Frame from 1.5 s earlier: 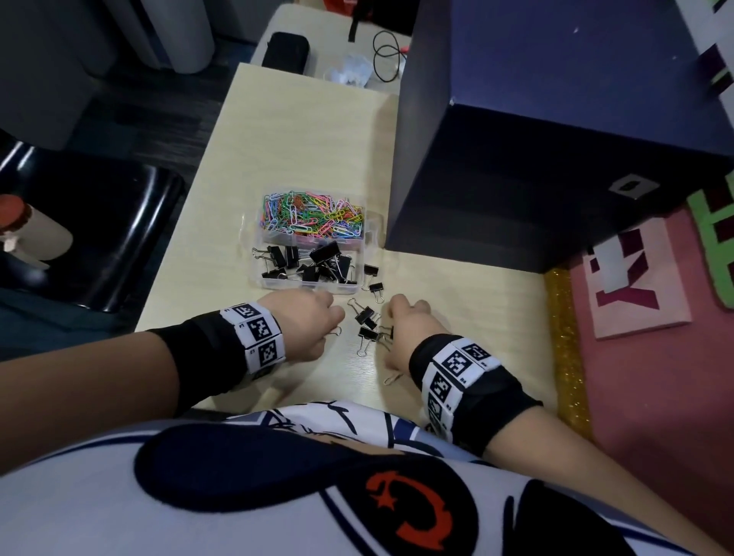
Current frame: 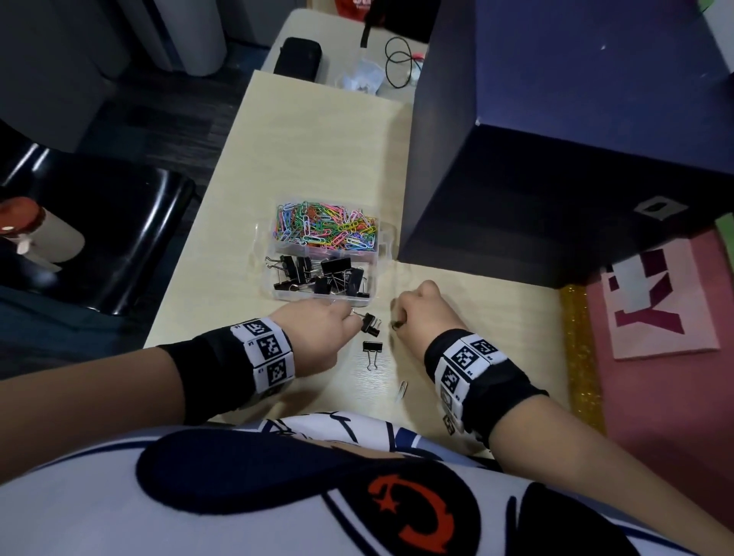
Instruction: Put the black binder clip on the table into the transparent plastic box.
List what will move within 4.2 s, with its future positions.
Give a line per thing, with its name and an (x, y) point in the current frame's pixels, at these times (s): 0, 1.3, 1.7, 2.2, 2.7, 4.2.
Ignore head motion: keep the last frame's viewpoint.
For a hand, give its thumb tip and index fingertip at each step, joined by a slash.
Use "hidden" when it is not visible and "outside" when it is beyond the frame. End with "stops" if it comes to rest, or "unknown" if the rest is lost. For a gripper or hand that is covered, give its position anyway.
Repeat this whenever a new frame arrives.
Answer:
black binder clip: (367, 321) (344, 340) hidden hidden hidden hidden
black binder clip: (372, 349) (372, 349) (372, 349) (371, 358) (349, 342) hidden
left hand: (328, 337)/(343, 326) (328, 329)/(336, 320) (322, 294)/(322, 274) (356, 348)/(376, 337) (331, 333)/(344, 328) (315, 334)/(323, 325)
right hand: (408, 322)/(398, 319) (412, 333)/(384, 308) (399, 330)/(390, 313) (404, 335)/(408, 317) (404, 337)/(407, 319) (401, 332)/(396, 319)

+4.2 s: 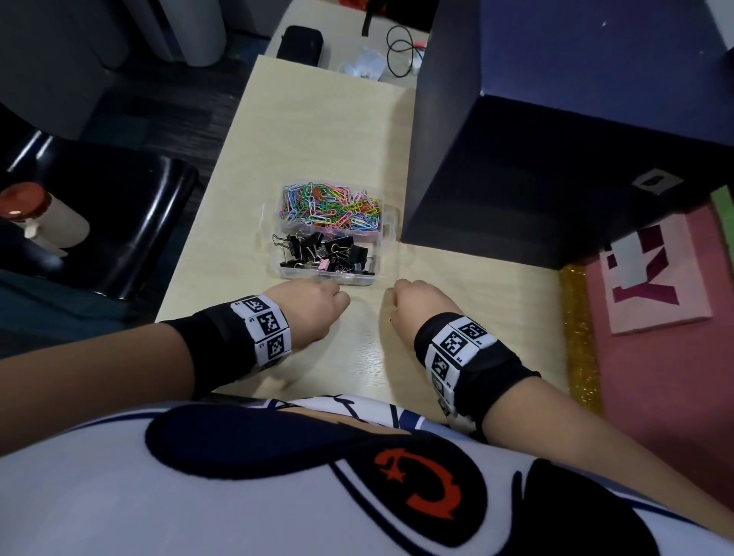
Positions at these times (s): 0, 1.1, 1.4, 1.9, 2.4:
transparent plastic box of clips: (329, 232) (326, 237) (324, 277) (332, 296) (359, 302)
left hand: (321, 311)/(328, 303) (263, 247)/(265, 203) (261, 250)/(285, 212) (281, 240)/(284, 222) (312, 253)/(314, 228)
right hand: (405, 309)/(400, 298) (381, 249)/(380, 253) (371, 238)/(368, 238) (394, 276)/(393, 283) (410, 300)/(415, 318)

